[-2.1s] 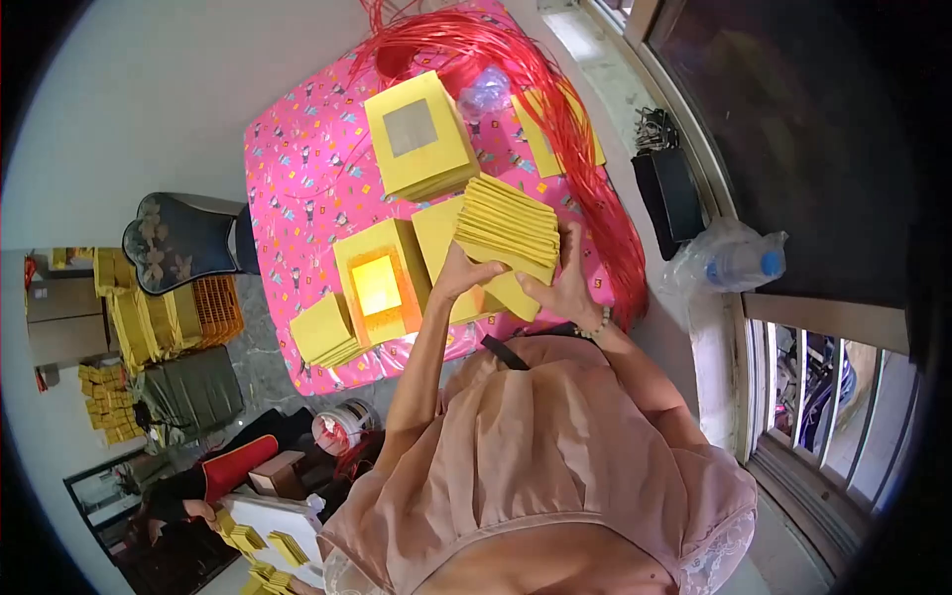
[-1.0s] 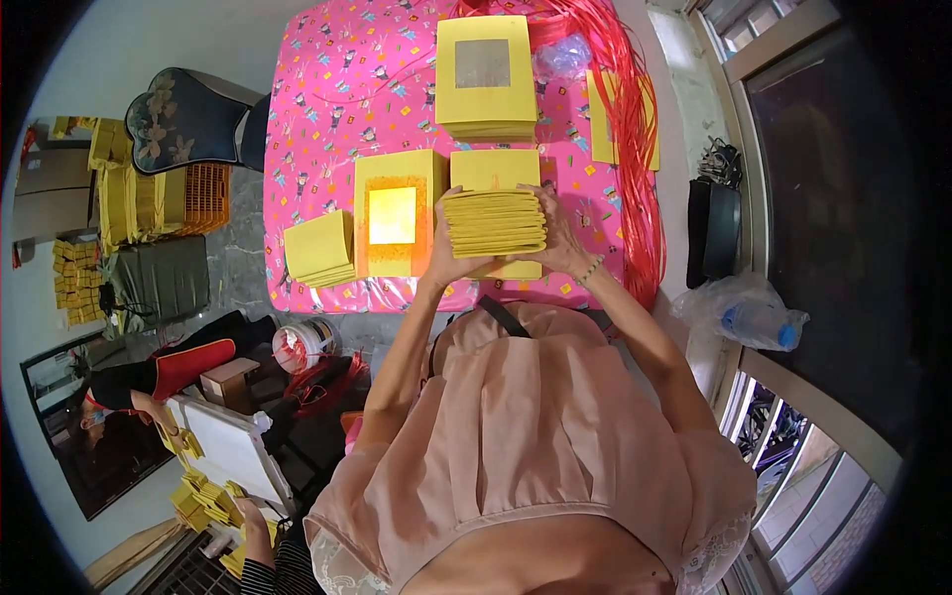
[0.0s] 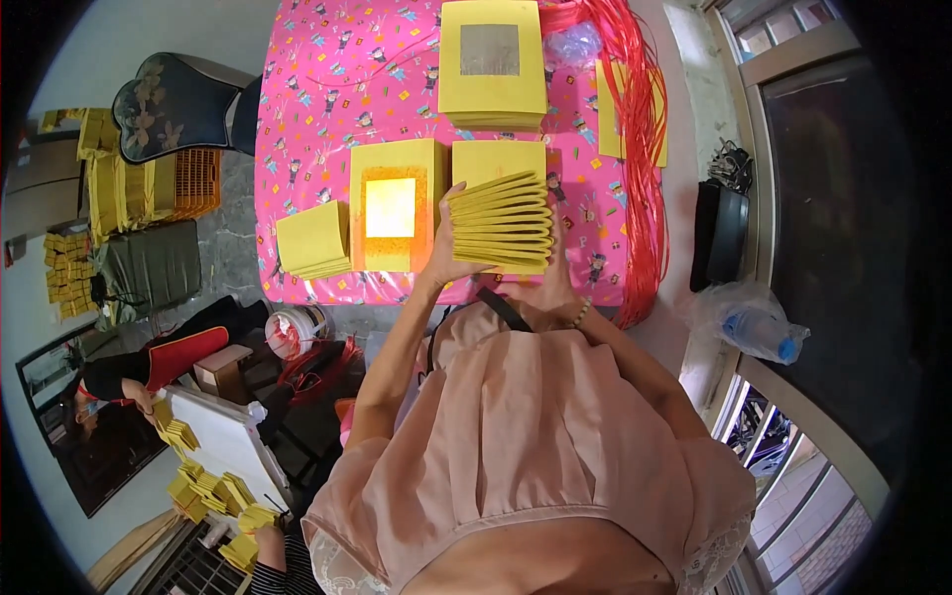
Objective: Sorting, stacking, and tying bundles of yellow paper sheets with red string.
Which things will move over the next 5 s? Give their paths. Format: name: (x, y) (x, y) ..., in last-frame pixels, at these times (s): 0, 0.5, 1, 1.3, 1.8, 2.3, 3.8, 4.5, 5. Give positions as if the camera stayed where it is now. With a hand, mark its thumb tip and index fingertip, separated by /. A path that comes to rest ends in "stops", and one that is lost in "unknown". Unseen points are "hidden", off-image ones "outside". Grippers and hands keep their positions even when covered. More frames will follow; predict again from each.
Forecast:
stack of folded yellow paper: (501, 225) (503, 225) (500, 214) (502, 216) (503, 213) (504, 212) (505, 218) (508, 202) (501, 217)
left hand: (504, 262)/(465, 186) (503, 261)/(472, 189) (502, 255)/(481, 191) (501, 255)/(475, 188) (503, 256)/(477, 189) (506, 257)/(470, 185) (507, 264)/(472, 190) (514, 244)/(483, 183) (500, 200)/(485, 193)
right hand: (501, 288)/(547, 208) (500, 279)/(550, 196) (497, 262)/(541, 179) (526, 269)/(566, 208) (526, 266)/(551, 213) (561, 245)/(567, 223) (541, 245)/(542, 227) (520, 244)/(555, 176) (519, 218)/(538, 182)

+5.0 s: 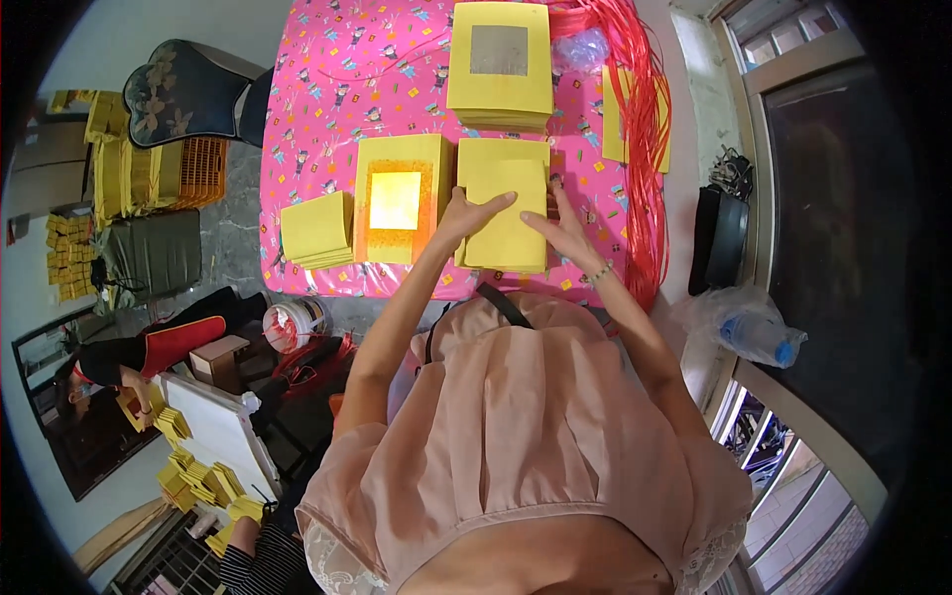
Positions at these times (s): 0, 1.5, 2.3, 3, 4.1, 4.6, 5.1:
stack of folded yellow paper: (504, 214) (472, 253) stops
stack of folded yellow paper: (317, 229) (322, 232) (338, 228) (294, 206) (452, 166) (453, 171) (457, 173)
left hand: (505, 197)/(490, 191) (316, 245)/(303, 263) (336, 227)/(342, 224) (262, 224)/(282, 202) (396, 168)/(443, 156) (398, 172)/(447, 160) (401, 172)/(450, 159)
right hand: (522, 215)/(543, 182) (521, 223)/(532, 175) (524, 226)/(534, 176) (518, 223)/(528, 173) (476, 236)/(494, 197) (478, 240)/(494, 206) (473, 244)/(495, 200)

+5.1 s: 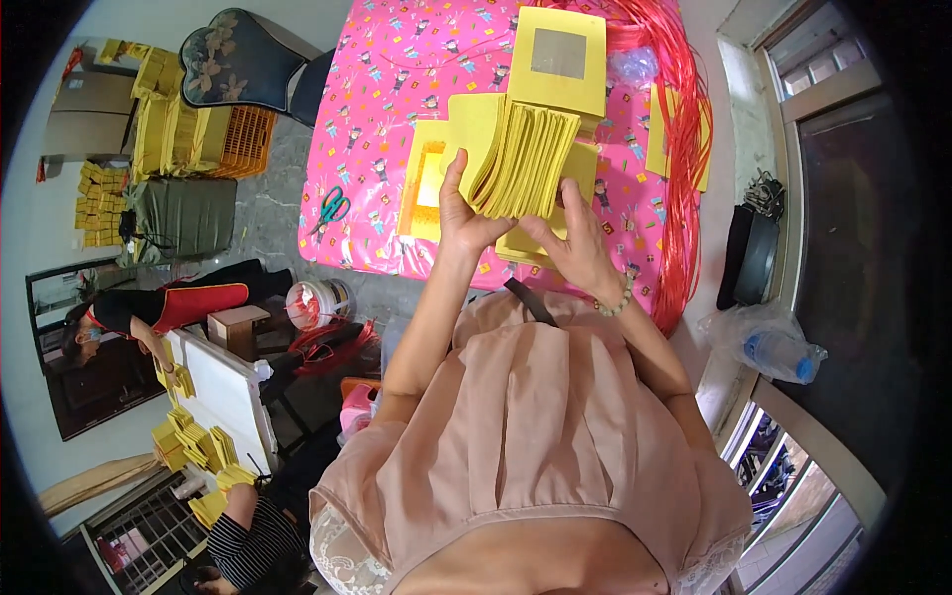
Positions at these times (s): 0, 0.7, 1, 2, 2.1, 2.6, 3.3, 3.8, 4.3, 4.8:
stack of folded yellow paper: (513, 155) (517, 154) (519, 155) (421, 181) (420, 191) (423, 202) (417, 218) (389, 221) (473, 180) (473, 204)
folded yellow paper packet: hidden hidden hidden hidden hidden (420, 178) (412, 99) (424, 165) stops
right hand: (522, 222)/(546, 186) (522, 215)/(549, 180) (519, 220)/(552, 183) (452, 234)/(454, 209) (447, 239)/(453, 225) (456, 212)/(455, 202) (465, 127)/(465, 119) (457, 181)/(456, 156) (513, 207)/(539, 158) (516, 227)/(553, 153)

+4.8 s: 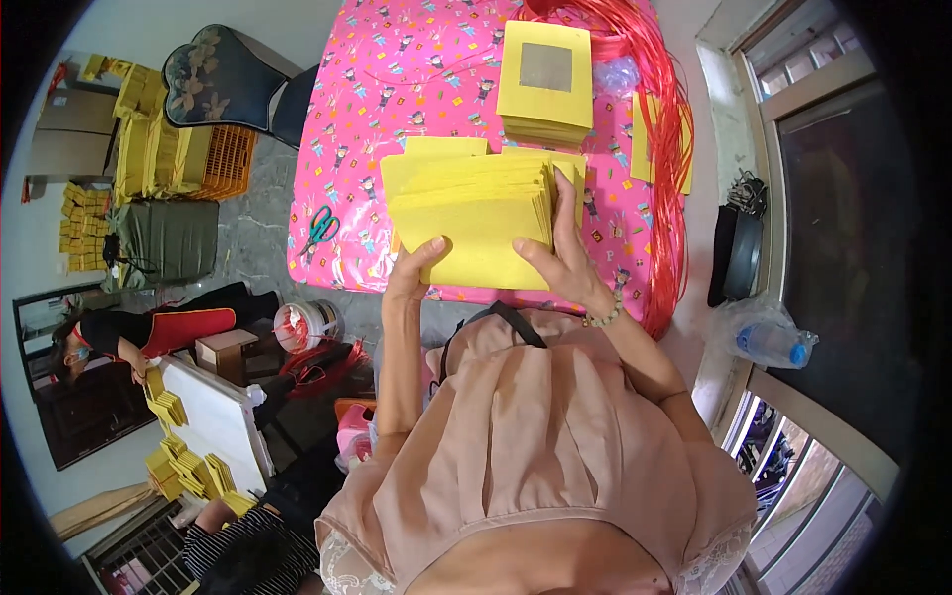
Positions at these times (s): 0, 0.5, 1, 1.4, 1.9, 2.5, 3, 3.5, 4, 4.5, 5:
stack of folded yellow paper: (473, 220) (489, 201) (499, 184) (521, 202) (530, 206) stops
right hand: (517, 241)/(549, 167) (528, 212)/(546, 160) (531, 217)/(565, 189) (585, 208)/(574, 199) (576, 217)/(569, 210) (550, 204)/(576, 174) (566, 209)/(582, 183) (584, 207)/(571, 188) (593, 198)/(585, 175) (594, 196)/(582, 173) (581, 214)/(577, 191)

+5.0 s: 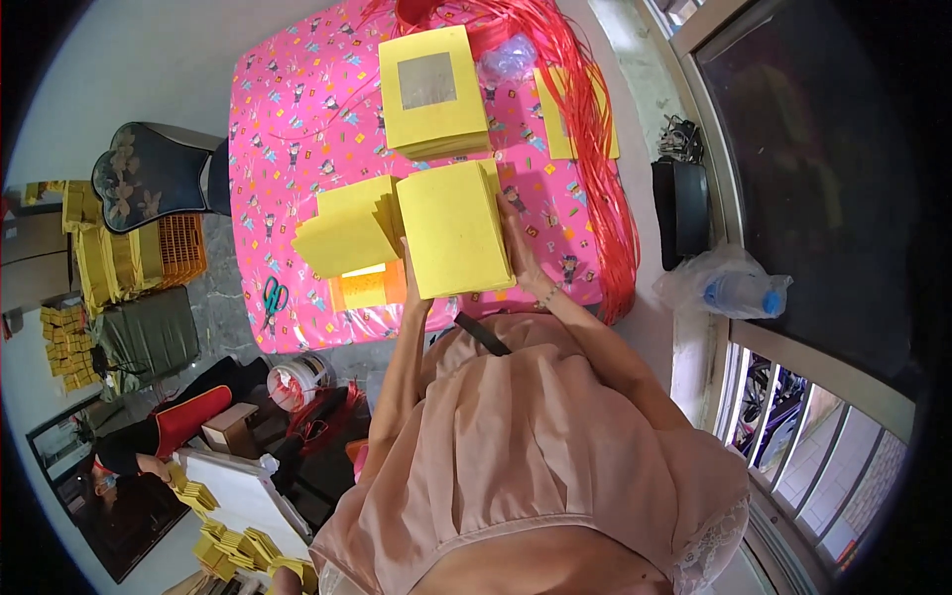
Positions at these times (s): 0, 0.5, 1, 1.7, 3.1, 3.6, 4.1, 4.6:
stack of folded yellow paper: (454, 231) (451, 231) (455, 234) (455, 234) (455, 234) (456, 239) (452, 242) (453, 253)
red plastic string: hidden hidden hidden (450, 210) (462, 237) (456, 247) (450, 250) (449, 268)
left hand: (403, 245)/(421, 229) (409, 253)/(419, 232) (384, 281)/(393, 250) (370, 201)/(396, 194) (410, 240)/(425, 249) (429, 249)/(432, 253) (411, 243)/(423, 241) (405, 243)/(425, 235)
right hand: (505, 218)/(498, 193) (574, 150)/(584, 144) (581, 127)/(587, 128) (492, 224)/(487, 214) (512, 220)/(509, 227) (506, 227)/(506, 234) (503, 226)/(504, 234) (514, 221)/(505, 223)

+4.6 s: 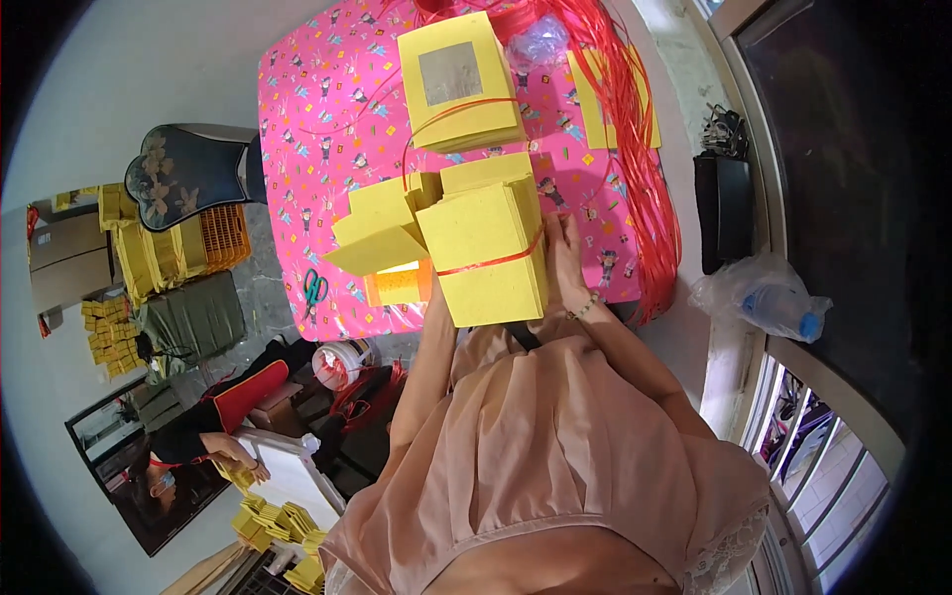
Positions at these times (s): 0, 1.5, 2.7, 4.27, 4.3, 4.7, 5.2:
stack of folded yellow paper: (485, 253) (482, 228) (482, 228) (493, 216) (493, 215) (492, 204) (494, 212)
red plastic string: (485, 263) (464, 190) (503, 165) (493, 202) stops
left hand: (440, 239)/(461, 229) (474, 228)/(481, 231) (501, 179)/(496, 188) (476, 218)/(482, 206) (473, 217)/(479, 205) (400, 175)/(414, 174) (432, 178)/(433, 176)
right hand: (550, 215)/(541, 217) (492, 177)/(491, 181) (509, 156)/(517, 155) (559, 209)/(554, 223) (556, 206)/(550, 220) (549, 205)/(548, 216) (554, 208)/(551, 211)

